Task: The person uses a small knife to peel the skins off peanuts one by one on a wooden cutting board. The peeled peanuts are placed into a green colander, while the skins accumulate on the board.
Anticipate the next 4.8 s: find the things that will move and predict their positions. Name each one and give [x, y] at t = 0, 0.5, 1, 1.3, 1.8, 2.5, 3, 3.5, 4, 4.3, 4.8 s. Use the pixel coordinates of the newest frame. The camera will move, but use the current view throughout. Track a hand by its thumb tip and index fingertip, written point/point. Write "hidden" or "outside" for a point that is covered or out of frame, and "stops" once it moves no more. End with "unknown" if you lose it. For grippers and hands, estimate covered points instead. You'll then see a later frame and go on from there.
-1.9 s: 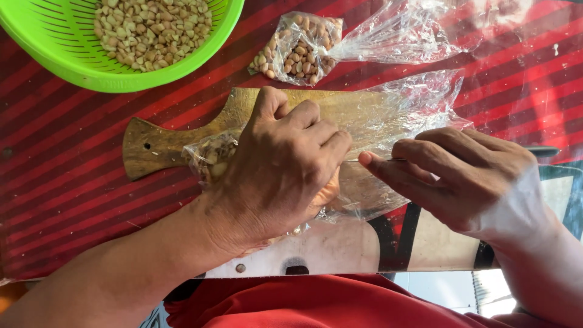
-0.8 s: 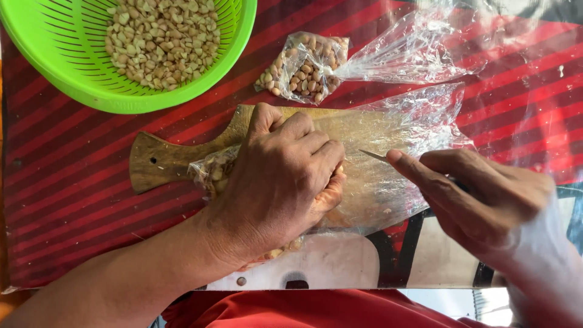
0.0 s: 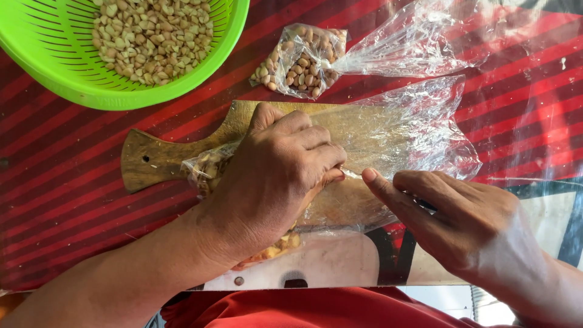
small knife with dark teal handle: [419, 202] [417, 206] [416, 209] [416, 208] [425, 197] [447, 178] [445, 160] [446, 146] [461, 138] [455, 151] [455, 158]
small knotted plastic bag of peanuts: [306, 63] [306, 63] [306, 63] [306, 63] [306, 63] [306, 63] [306, 63] [306, 63] [306, 63] [315, 45] [327, 38]
left hand: [342, 182]/[336, 168] [341, 183]/[334, 172] [337, 180]/[335, 170] [339, 180]/[334, 171] [340, 185]/[338, 165] [335, 172]/[346, 163] [202, 42]/[193, 53] outside [263, 57]/[274, 45] [302, 32]/[308, 48] [308, 24]/[314, 34]
right hand: [417, 208]/[370, 174] [416, 209]/[368, 173] [409, 213]/[366, 174] [407, 211]/[363, 174] [413, 197]/[372, 176] [430, 185]/[400, 156] [427, 169]/[403, 140] [428, 159]/[409, 127] [435, 153]/[411, 121] [426, 162]/[399, 127] [428, 167]/[398, 135]

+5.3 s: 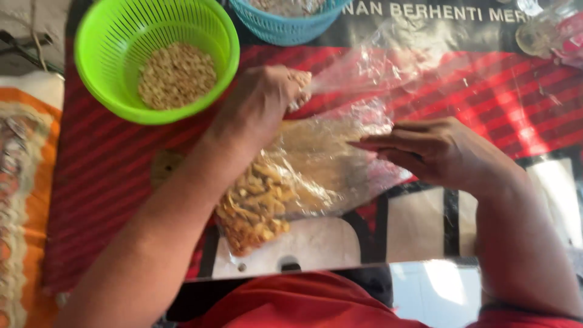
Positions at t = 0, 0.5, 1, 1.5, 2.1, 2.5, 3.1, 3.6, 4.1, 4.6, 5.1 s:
small knife with dark teal handle: [401, 151] [414, 154] [414, 148] [388, 182] [399, 177] [403, 175] [407, 177] [411, 176] stops
small knotted plastic bag of peanuts: [299, 88] [298, 78] [293, 103] stops
small handful of peanuts: hidden hidden [320, 158] [321, 176] stops
single pale peanut: hidden hidden [332, 183] [332, 183] [337, 194] [337, 194] [337, 196] [338, 196] [340, 195] [340, 195] [338, 189]
left hand: [296, 91]/[297, 93] [288, 97]/[300, 90] [308, 145]/[311, 151] [312, 153]/[310, 146] [333, 193]/[329, 183] [332, 202]/[331, 184] [333, 202]/[334, 187] [334, 195]/[333, 188] [334, 206]/[329, 190] [339, 198]/[332, 191] [342, 190]/[332, 182]
right hand: [385, 162]/[361, 142] [403, 164]/[378, 136] [401, 158]/[381, 133] [369, 190]/[350, 166] [395, 193]/[354, 185] [401, 193]/[357, 184] [394, 197]/[356, 189] [390, 197]/[365, 190] [397, 201]/[364, 192] [391, 194]/[364, 186] [390, 198]/[358, 185]

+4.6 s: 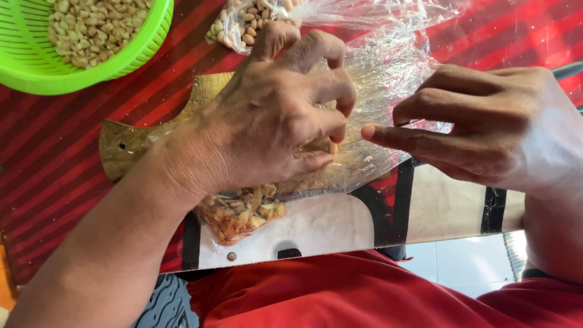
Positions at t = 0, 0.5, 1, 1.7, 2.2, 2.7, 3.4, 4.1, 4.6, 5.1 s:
small knife with dark teal handle: [433, 116] [434, 115] [430, 117] [425, 118] [423, 116] [418, 124] [413, 115] [362, 27] [346, 104] [346, 121]
single pale peanut: [333, 148] [330, 140] [331, 139] [323, 142] hidden hidden hidden hidden hidden hidden
left hand: [332, 152]/[323, 144] [337, 140]/[322, 132] [333, 130]/[318, 129] [326, 136]/[313, 137] [321, 135]/[309, 135] [325, 136]/[309, 134] [284, 82]/[272, 84] unknown
right hand: [402, 139]/[366, 133] [401, 145]/[357, 133] [399, 147]/[354, 130] [391, 154]/[347, 137] [391, 153]/[343, 127] [384, 152]/[339, 132] [365, 149]/[344, 131] [314, 48]/[298, 45] [330, 114]/[311, 113] [316, 132]/[308, 128]

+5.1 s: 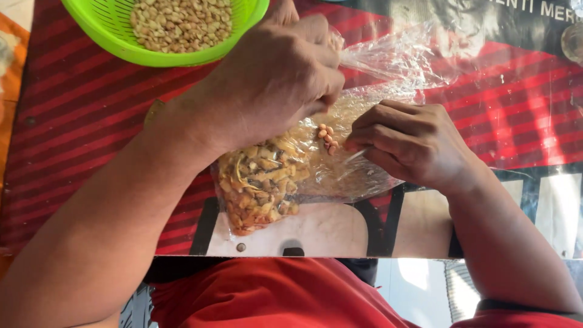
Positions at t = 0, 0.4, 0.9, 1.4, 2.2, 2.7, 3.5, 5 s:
small knife with dark teal handle: [383, 143] [412, 132] [439, 124] [432, 146] [431, 147] [425, 148] [429, 142] [430, 121]
left hand: [328, 104]/[319, 99] [337, 161]/[333, 133] [345, 153]/[349, 147] [346, 157]/[345, 147] [351, 159]/[346, 148] [349, 160]/[345, 144] [347, 158]/[340, 149] [302, 78]/[298, 70]
right hand: [355, 148]/[352, 142] [392, 145]/[395, 130] [404, 143]/[391, 135] [406, 163]/[381, 146] [406, 169]/[374, 153] [410, 165]/[371, 148] [409, 166]/[378, 154] [404, 135]/[381, 120]

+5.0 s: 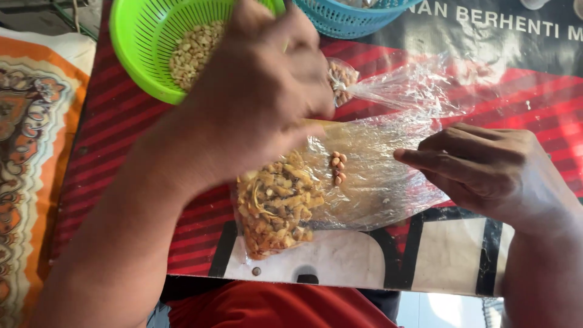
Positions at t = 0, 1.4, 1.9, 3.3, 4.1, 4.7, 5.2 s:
small knife with dark teal handle: [451, 155] [434, 176] [465, 195] [456, 201] [465, 202] [465, 205] [462, 207]
left hand: [323, 114]/[319, 107] [340, 148]/[340, 144] [358, 210]/[362, 197] [369, 206]/[356, 203] [374, 195]/[363, 195] [383, 186]/[364, 191] [374, 193]/[369, 195]
right hand: [424, 167]/[401, 153] [406, 180]/[384, 171] [433, 213]/[406, 201] [431, 216]/[399, 202] [433, 212]/[407, 193] [434, 213]/[404, 197] [439, 222]/[402, 199]

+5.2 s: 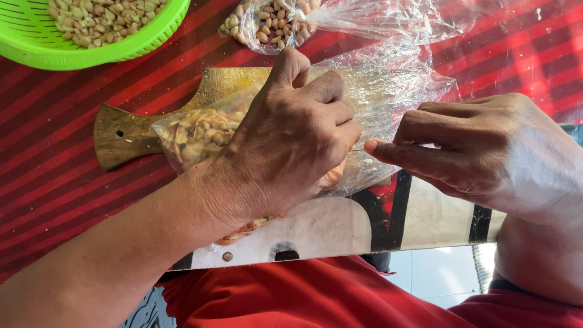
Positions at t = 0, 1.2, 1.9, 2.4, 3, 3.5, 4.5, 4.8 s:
small knife with dark teal handle: [442, 143] [439, 137] [459, 129] [455, 124] [450, 126] [423, 151] [417, 140] [448, 126]
left hand: [339, 142]/[334, 145] [347, 153]/[342, 132] [331, 140]/[333, 142] [335, 132]/[329, 138] [335, 157]/[336, 144] [331, 159]/[341, 125] [330, 162]/[336, 116] [337, 161]/[352, 129]
right hand: [415, 163]/[372, 144] [416, 157]/[372, 140] [416, 150]/[389, 140] [413, 140]/[393, 130] [412, 136]/[391, 126] [398, 178]/[348, 158] [371, 170]/[353, 139] [386, 160]/[379, 118]

